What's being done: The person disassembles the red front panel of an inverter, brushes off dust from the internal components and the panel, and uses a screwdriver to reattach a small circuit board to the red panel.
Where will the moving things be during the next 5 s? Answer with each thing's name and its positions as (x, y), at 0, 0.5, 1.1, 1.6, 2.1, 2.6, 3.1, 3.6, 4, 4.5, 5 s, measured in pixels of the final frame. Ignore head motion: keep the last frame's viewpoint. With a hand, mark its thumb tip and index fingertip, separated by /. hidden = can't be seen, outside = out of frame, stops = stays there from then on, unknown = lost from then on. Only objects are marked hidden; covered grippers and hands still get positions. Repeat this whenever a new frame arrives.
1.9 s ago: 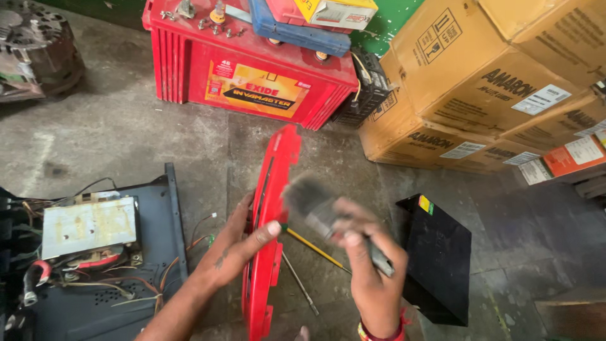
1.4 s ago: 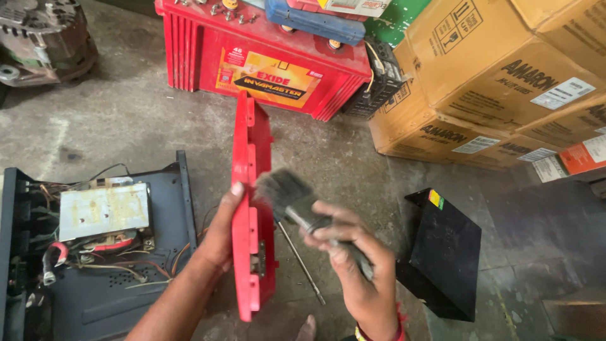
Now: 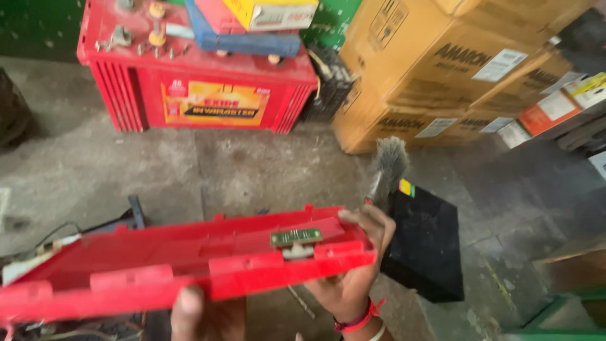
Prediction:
red plastic inverter front panel: (185, 265) (223, 281) (225, 281) (229, 276) (237, 280) (222, 279) (223, 278) (220, 280) (201, 273) (171, 261) (176, 258)
paintbrush with dark bristles: (383, 180) (405, 188) (402, 186) (397, 187) (403, 192) (402, 197) (402, 195) (399, 196) (358, 203) (346, 198) (343, 202)
right hand: (296, 256)/(344, 218) (357, 239)/(373, 235) (334, 264)/(364, 232) (351, 239)/(362, 229) (355, 240)/(368, 236) (351, 242)/(365, 242) (350, 245)/(366, 243) (346, 245)/(358, 243) (305, 274)/(330, 240) (292, 259)/(315, 230) (290, 259)/(318, 221)

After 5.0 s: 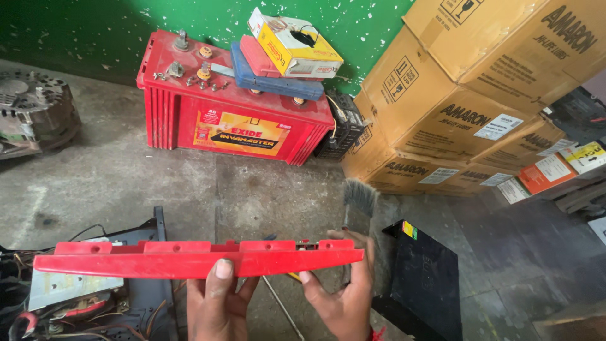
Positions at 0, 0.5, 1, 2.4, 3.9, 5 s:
red plastic inverter front panel: (201, 260) (203, 265) (208, 267) (151, 245) (270, 273) (257, 259)
paintbrush with dark bristles: (357, 223) (357, 223) (356, 224) (352, 236) (391, 212) (350, 223)
left hand: (224, 265)/(211, 248) (227, 267)/(217, 253) (227, 269)/(219, 255) (172, 288)/(177, 215) (242, 276)/(269, 265) (276, 289)/(246, 225)
right hand: (304, 271)/(332, 238) (306, 266)/(330, 240) (308, 267)/(330, 238) (350, 260)/(348, 238) (403, 261)/(405, 243) (368, 250)/(367, 237)

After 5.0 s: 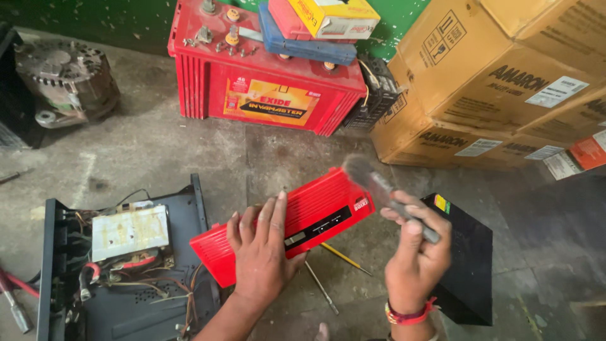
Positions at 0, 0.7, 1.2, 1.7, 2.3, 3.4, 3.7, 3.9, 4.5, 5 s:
red plastic inverter front panel: (289, 224) (242, 207) (235, 295) (187, 261) (433, 177) (456, 245) stops
paintbrush with dark bristles: (386, 194) (370, 240) (365, 265) (362, 278) (362, 278) (362, 278) (362, 268) (353, 269) (303, 242) (252, 255)
narrow circuit board strip with wires and connector: (228, 265) (228, 265) (228, 265) (228, 265) (228, 265) (225, 271) (225, 273) (215, 270) (216, 264) (223, 265)
left hand: (304, 259)/(276, 195) (223, 211)/(239, 185) (158, 265)/(229, 229) (203, 274)/(175, 239) (140, 243)/(148, 231) (237, 263)/(229, 238) (214, 250)/(219, 240) (197, 245)/(205, 236) (198, 239)/(209, 232) (206, 237)/(217, 233)
right hand: (402, 225)/(402, 212) (372, 214)/(370, 210) (336, 268)/(339, 264) outside/(242, 272) (406, 215)/(428, 206) (365, 245)/(369, 237) (369, 274)/(371, 265) (361, 275)/(362, 269) (304, 237)/(313, 230) (259, 247)/(261, 241)

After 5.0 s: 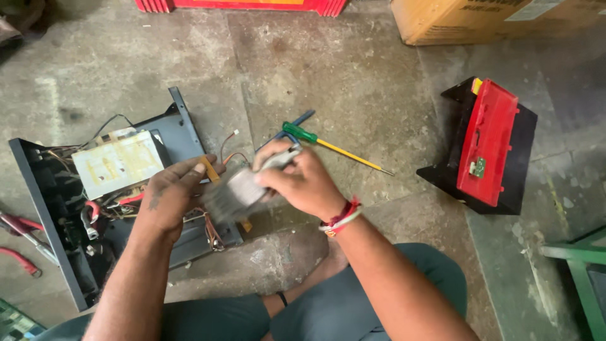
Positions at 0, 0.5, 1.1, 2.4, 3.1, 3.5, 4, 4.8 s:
paintbrush with dark bristles: (248, 185) (267, 172) (242, 172) (233, 195) (274, 236) (278, 255) (276, 246) (276, 246)
narrow circuit board strip with wires and connector: (225, 192) (226, 191) (219, 193) (218, 179) (220, 179) (212, 190) (217, 189) (225, 195)
left hand: (199, 167)/(211, 160) (193, 163)/(205, 158) (187, 163)/(201, 157) (191, 159)/(198, 162) (187, 155)/(198, 153) (183, 158)/(199, 150) (188, 155)/(203, 147) (201, 158)/(217, 156)
right hand: (257, 173)/(258, 167) (268, 157)/(267, 156) (256, 176)/(251, 169) (239, 192)/(238, 180) (270, 240)/(273, 223) (262, 250)/(271, 233) (252, 193)/(247, 182) (243, 169)/(243, 160)

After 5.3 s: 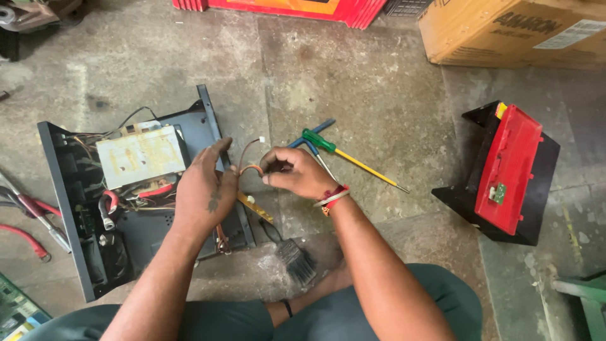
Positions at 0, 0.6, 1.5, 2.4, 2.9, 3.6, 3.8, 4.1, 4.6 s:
red plastic inverter front panel: (509, 169) (509, 169) (509, 169) (526, 81) (326, 126) (304, 161) (313, 165) (314, 159) (310, 169)
narrow circuit board strip with wires and connector: (248, 203) (252, 199) (258, 197) (259, 196) (258, 198) (256, 201) (254, 197) (252, 187) (252, 184)
left hand: (233, 172)/(226, 139) (249, 174)/(245, 157) (249, 174)/(247, 165) (255, 177)/(255, 169) (259, 188)/(264, 154) (258, 173)/(258, 163) (254, 168)/(252, 157) (249, 159)/(250, 144) (251, 152)/(249, 143)
right hand: (265, 181)/(263, 171) (270, 177)/(269, 173) (437, 149)/(450, 146) (459, 161)/(462, 114) (317, 136)/(302, 143) (324, 163)/(332, 116) (327, 153)/(326, 136) (332, 141)/(330, 134) (325, 146)/(323, 142)

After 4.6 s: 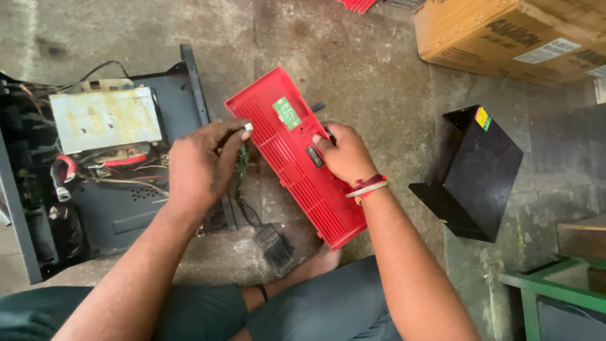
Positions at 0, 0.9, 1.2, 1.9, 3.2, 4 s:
red plastic inverter front panel: (298, 158) (323, 169) (320, 168) (320, 166) (320, 157) (312, 197)
narrow circuit board strip with wires and connector: (241, 169) (240, 180) (239, 181) (244, 178) (246, 163) (257, 164)
left hand: (245, 133)/(243, 122) (250, 145)/(257, 137) (257, 152)/(257, 144) (257, 153)/(259, 141) (262, 154)/(257, 144) (265, 166)/(261, 156)
right hand: (317, 137)/(314, 132) (332, 150)/(331, 148) (322, 136)/(330, 126) (273, 146)/(267, 148) (332, 138)/(329, 136) (322, 177)/(318, 170)

